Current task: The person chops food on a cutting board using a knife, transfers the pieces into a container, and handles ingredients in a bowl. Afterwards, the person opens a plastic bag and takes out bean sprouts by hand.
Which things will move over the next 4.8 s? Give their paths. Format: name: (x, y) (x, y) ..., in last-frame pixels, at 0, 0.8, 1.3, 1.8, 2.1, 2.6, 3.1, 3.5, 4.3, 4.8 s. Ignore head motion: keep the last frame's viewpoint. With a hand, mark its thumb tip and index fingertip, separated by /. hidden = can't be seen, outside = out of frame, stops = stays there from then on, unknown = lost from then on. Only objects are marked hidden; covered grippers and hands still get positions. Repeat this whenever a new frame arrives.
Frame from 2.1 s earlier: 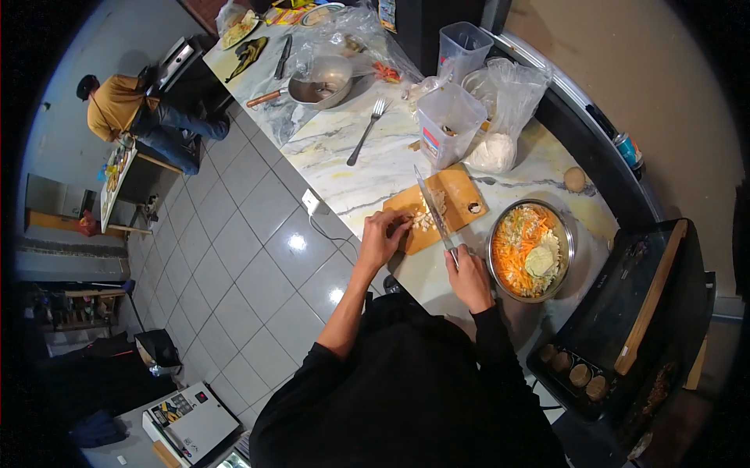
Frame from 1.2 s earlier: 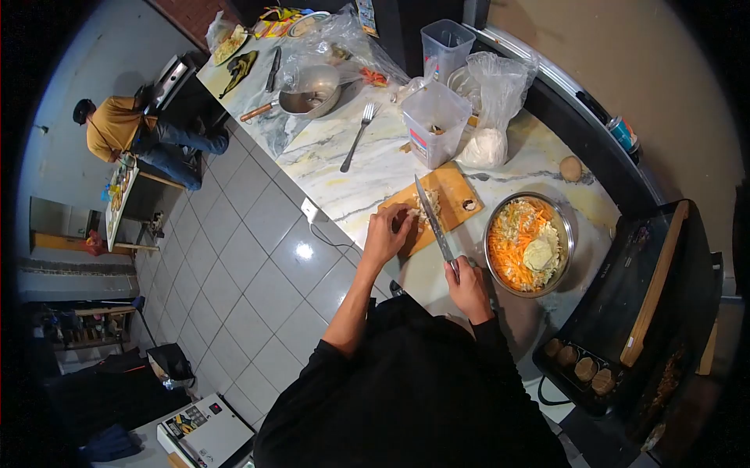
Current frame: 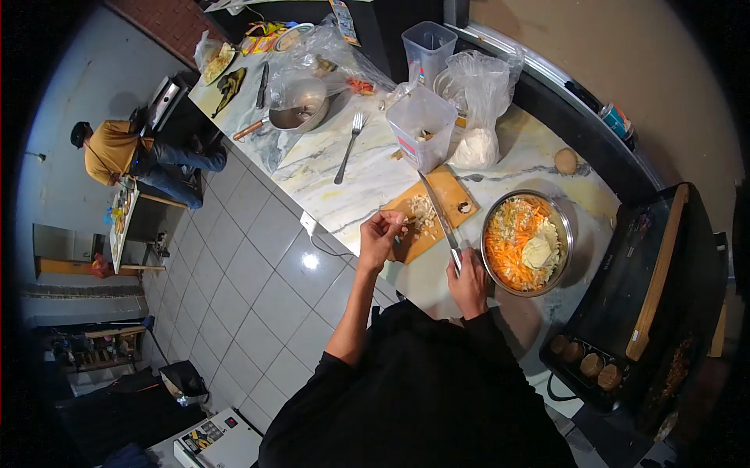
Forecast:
large kitchen knife: (443, 222) (429, 201) (429, 199) (429, 199) (429, 196) (427, 195) (439, 216) (440, 223) (425, 244) (429, 243)
left hand: (402, 217)/(401, 217) (413, 220)/(414, 214) (404, 214)/(407, 212) (408, 208)/(406, 212) (408, 209)/(405, 212) (401, 202)/(400, 205) (419, 259)/(399, 206) (420, 263)/(400, 206) (415, 244)/(409, 238) (415, 237)/(413, 233)
right hand: (452, 261)/(462, 259) (414, 228)/(415, 217) (420, 222)/(421, 220) (416, 221)/(417, 220) (414, 219)/(417, 218) (423, 218)/(425, 212) (452, 251)/(462, 236) (449, 264)/(458, 249) (442, 289)/(451, 281) (440, 289)/(448, 282)

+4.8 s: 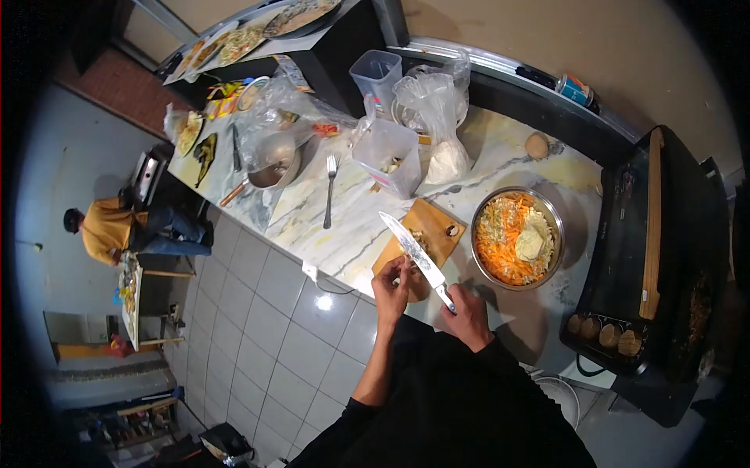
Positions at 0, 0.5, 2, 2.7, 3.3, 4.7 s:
large kitchen knife: (423, 264) (437, 257) (456, 242) (422, 129) (413, 136) (425, 183)
wooden cutting board: (420, 248) (420, 248) (403, 241) (394, 254) (396, 258) (325, 193)
clear plastic container with red label and food pieces: (388, 158) (388, 158) (388, 158) (388, 158) (386, 174) (372, 240)
pile of chopped garlic: (415, 245) (415, 245) (397, 241) (386, 255) (392, 257) (312, 194)
left hand: (408, 262)/(406, 259) (400, 241)/(401, 237) (396, 283)/(364, 231) (388, 300)/(347, 250) (356, 274)/(362, 269) (264, 236)/(273, 224)
right hand: (445, 304)/(451, 296) (434, 305)/(444, 295) (452, 277)/(459, 275) (411, 145)/(425, 151) (412, 169)/(422, 175) (445, 231)/(446, 232)

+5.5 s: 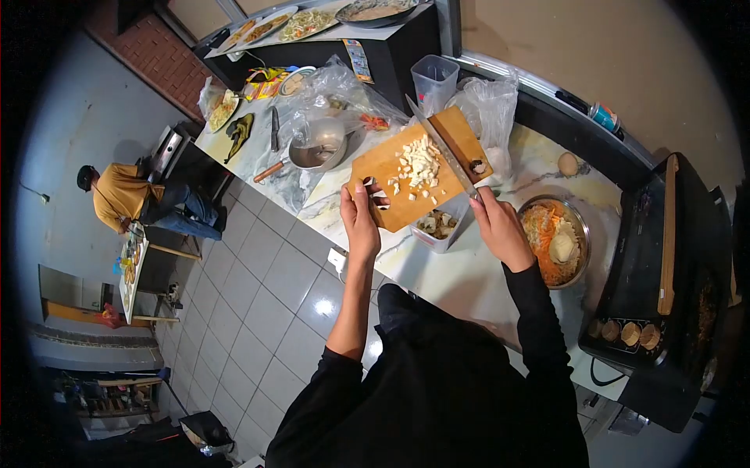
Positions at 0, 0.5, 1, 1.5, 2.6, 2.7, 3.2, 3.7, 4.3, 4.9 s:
large kitchen knife: (449, 158) (448, 182) (457, 169) (448, 162) (439, 159) (435, 159) (432, 182) (429, 183) (510, 195) (451, 186)
wooden cutting board: (418, 170) (427, 165) (434, 163) (432, 158) (440, 147) (440, 144) (442, 139) (444, 131) (357, 164) (359, 247)
clear plastic container with red label and food pieces: (439, 219) (439, 219) (439, 219) (439, 219) (439, 219) (439, 219) (439, 219) (439, 219) (439, 219) (424, 188)
pile of chopped garlic: (420, 165) (425, 173) (430, 174) (430, 171) (421, 176) (420, 174) (438, 223) (438, 223) (438, 223) hidden
left hand: (359, 184)/(368, 176) (365, 178)/(375, 173) (371, 174)/(380, 168) (370, 170)/(376, 162) (376, 159)/(383, 153) (377, 156)/(384, 151) (374, 151)/(385, 145) (374, 146)/(387, 142) (298, 200)/(309, 189) (309, 270)/(319, 265)
right hand: (473, 202)/(480, 200) (471, 227)/(476, 222) (477, 212)/(484, 212) (472, 200)/(481, 198) (464, 199)/(477, 202) (461, 200)/(476, 203) (467, 208)/(479, 213) (469, 208)/(482, 215) (513, 237)/(515, 240) (434, 215)/(438, 221)

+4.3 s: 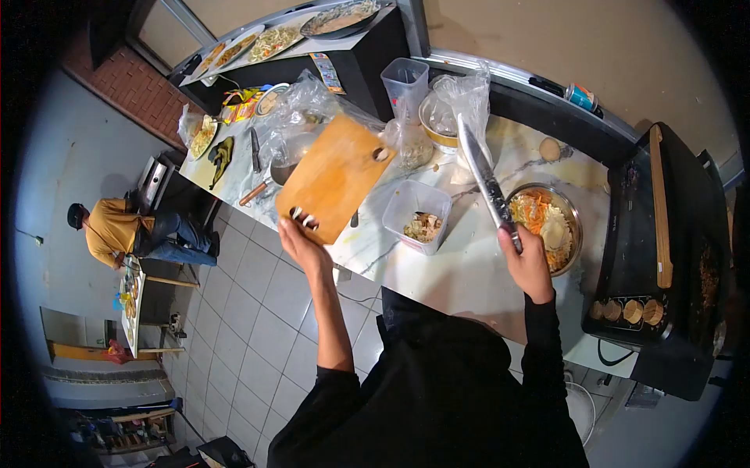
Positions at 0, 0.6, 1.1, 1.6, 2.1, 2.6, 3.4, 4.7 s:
large kitchen knife: (491, 190) (432, 187) (457, 207) (564, 244) (594, 260) (589, 258) (583, 258) (561, 256)
wooden cutting board: (335, 178) (348, 258) (412, 266) (461, 253) stops
clear plastic container with red label and food pieces: (417, 216) (405, 193) (387, 167) stops
pale cabbage chunk: (553, 233) (553, 233) (553, 233) (553, 233) (560, 233) (544, 202) stops
left hand: (282, 220)/(292, 207) (302, 287)/(311, 281) (362, 274)/(371, 268) (418, 241)/(408, 227) (560, 252)/(572, 224) (550, 214)/(550, 192) (543, 215)/(554, 198) (535, 215)/(548, 193)
right hand: (499, 232)/(502, 233) (418, 219)/(423, 224) (465, 239)/(471, 243) (561, 285)/(560, 286) (580, 289)/(578, 291) (575, 287)/(573, 292) (567, 287)/(567, 294) (550, 287)/(551, 295)

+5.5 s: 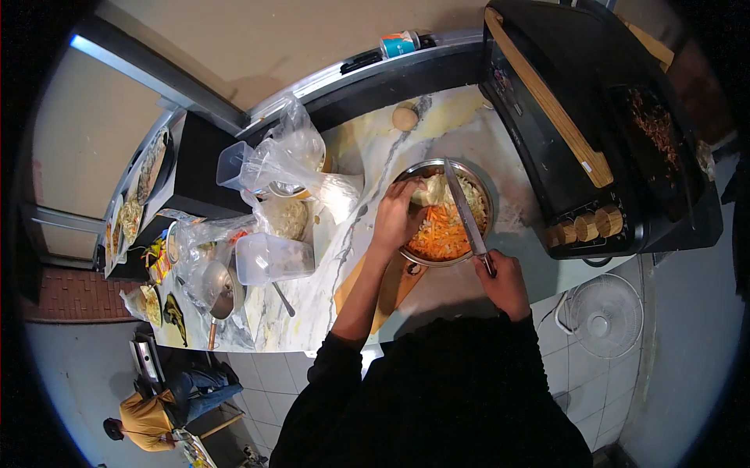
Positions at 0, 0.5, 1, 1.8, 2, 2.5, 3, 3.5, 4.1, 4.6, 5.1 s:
large kitchen knife: (469, 220) (463, 217) (460, 219) (453, 213) (452, 208) (450, 207) (442, 200) (438, 198) (441, 201) (447, 195) (445, 196)
pale cabbage chunk: (429, 192) (428, 197) (428, 201) (425, 202) (425, 205) (425, 213) (424, 218) (425, 224) (418, 220) (422, 223) (423, 227)
left hand: (425, 209)/(424, 186) (427, 212)/(426, 196) (433, 211)/(426, 187) (432, 216)/(421, 186) (435, 219)/(418, 191) (420, 217)/(423, 197) (437, 230)/(417, 198) (435, 239)/(418, 203) (429, 232)/(411, 199) (436, 236)/(415, 198) (440, 243)/(418, 202)
right hand: (476, 260)/(486, 267) (477, 261)/(486, 260) (475, 263)/(479, 230) (470, 262)/(475, 257) (464, 261)/(470, 251) (463, 269)/(474, 264) (461, 265)/(470, 255) (458, 262)/(473, 249) (462, 272)/(475, 260) stops

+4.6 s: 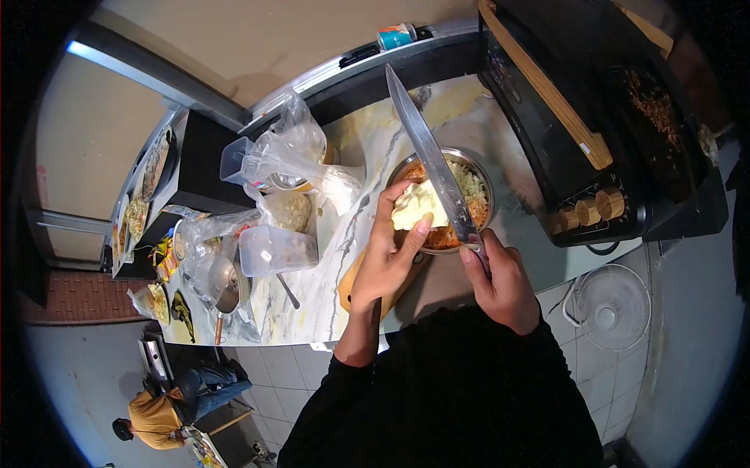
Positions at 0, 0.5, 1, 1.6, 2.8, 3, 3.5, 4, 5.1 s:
large kitchen knife: (443, 179) (440, 179) (441, 178) (439, 180) (449, 191) (450, 188) (451, 183) (446, 182) (498, 192)
pale cabbage chunk: (418, 207) (420, 211) (421, 214) (421, 216) (425, 221) (426, 220) (427, 215) (427, 212) (423, 178)
left hand: (431, 219)/(411, 183) (436, 226)/(413, 186) (437, 227)/(414, 186) (436, 230)/(417, 190) (438, 237)/(423, 195) (439, 237)/(425, 195) (442, 231)/(423, 192) (441, 228)/(424, 191) (421, 207)/(428, 173)
right hand: (462, 255)/(471, 240) (458, 257)/(470, 241) (458, 256)/(472, 241) (460, 254)/(473, 237) (472, 260)/(454, 256) (471, 262)/(457, 254) (466, 256)/(471, 252) (461, 253)/(473, 252) (500, 239)/(510, 248)

